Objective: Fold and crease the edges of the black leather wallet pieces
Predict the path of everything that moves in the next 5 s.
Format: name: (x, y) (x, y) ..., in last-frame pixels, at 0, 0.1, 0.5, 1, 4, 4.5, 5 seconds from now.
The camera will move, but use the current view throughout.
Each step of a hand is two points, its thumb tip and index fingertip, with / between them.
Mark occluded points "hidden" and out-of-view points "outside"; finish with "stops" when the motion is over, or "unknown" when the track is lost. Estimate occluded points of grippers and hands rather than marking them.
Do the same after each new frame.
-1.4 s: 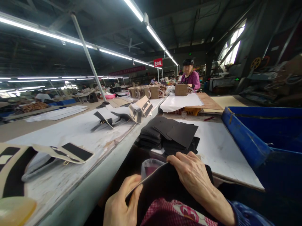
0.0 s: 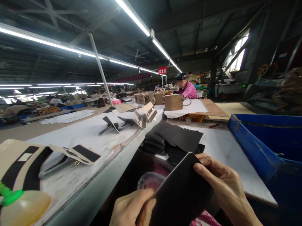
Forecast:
black leather wallet piece: (182, 191) (182, 192) (188, 189) (174, 186) (190, 199) (198, 202) (188, 200)
right hand: (193, 163)/(197, 172) (193, 163)/(197, 173) (199, 164)/(204, 175) (189, 166)/(195, 174) (191, 182)/(198, 196) (187, 180)/(191, 195) (173, 179)/(169, 186)

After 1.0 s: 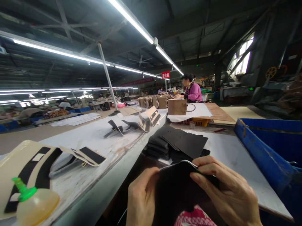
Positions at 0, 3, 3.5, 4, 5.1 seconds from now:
black leather wallet piece: (177, 190) (193, 203) (200, 207) (191, 205) (168, 197)
right hand: (192, 170)/(197, 179) (193, 186)/(200, 200) (190, 184)/(194, 200) (176, 183)/(172, 190) (169, 182)/(167, 177)

